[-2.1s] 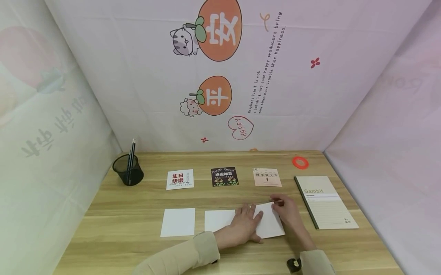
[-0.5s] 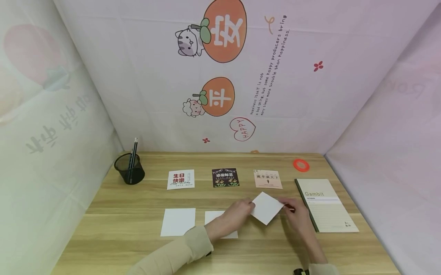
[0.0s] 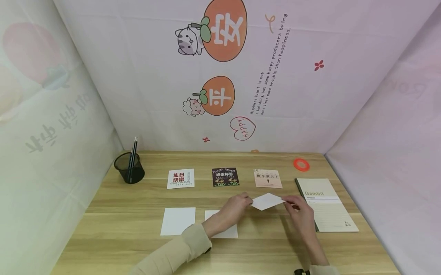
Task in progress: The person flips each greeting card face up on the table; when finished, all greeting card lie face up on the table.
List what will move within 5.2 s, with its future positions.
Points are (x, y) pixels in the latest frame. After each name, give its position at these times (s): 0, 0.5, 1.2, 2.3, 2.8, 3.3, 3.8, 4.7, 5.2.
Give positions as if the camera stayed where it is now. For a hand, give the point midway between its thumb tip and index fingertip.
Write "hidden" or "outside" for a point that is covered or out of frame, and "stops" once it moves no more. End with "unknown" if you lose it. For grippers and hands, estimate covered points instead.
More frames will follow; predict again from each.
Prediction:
white greeting card with colorful cake picture: (267, 202) (267, 199) (267, 202) (260, 219) (256, 217) (270, 201) (272, 203) (273, 207) (274, 207)
left hand: (254, 206) (255, 204) (257, 207) (257, 199) (256, 198) (258, 202) (265, 211) stops
right hand: (289, 201) (289, 197) (290, 196) (278, 203) (277, 209) (292, 205) (292, 209) (293, 213) (294, 212)

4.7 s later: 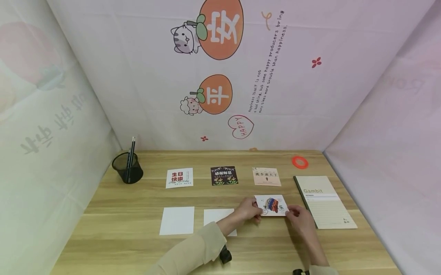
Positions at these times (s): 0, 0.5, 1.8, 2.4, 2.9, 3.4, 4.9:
left hand: (265, 212) (266, 212) (228, 210) (217, 226) stops
right hand: (292, 211) (293, 210) (274, 206) (262, 206) (246, 213) (237, 216) (239, 214)

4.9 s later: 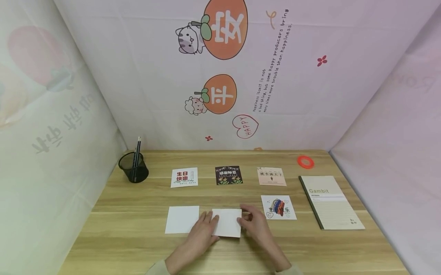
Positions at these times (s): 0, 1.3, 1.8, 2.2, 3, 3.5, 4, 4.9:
white greeting card with Happy Birthday script: (226, 223) (227, 213) (227, 211) (228, 208) (230, 207) (231, 210) stops
left hand: (222, 228) (221, 213) (216, 206) (215, 204) (221, 213) (222, 213) (223, 211) (212, 216)

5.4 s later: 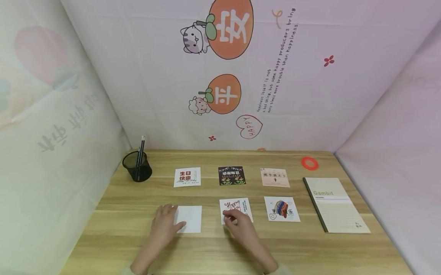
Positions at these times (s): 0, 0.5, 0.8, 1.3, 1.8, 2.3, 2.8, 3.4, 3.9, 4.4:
left hand: (185, 215) (180, 223) (181, 223) (184, 222) (187, 223) (186, 220) (186, 217) (180, 216) (181, 215) (180, 213)
right hand: (228, 216) (211, 218) (207, 218) (203, 219) (204, 213) (208, 215) stops

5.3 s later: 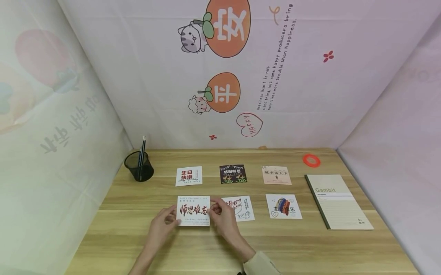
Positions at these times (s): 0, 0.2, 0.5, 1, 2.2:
right hand: (213, 206) (213, 205) (214, 205) (212, 207) (205, 211)

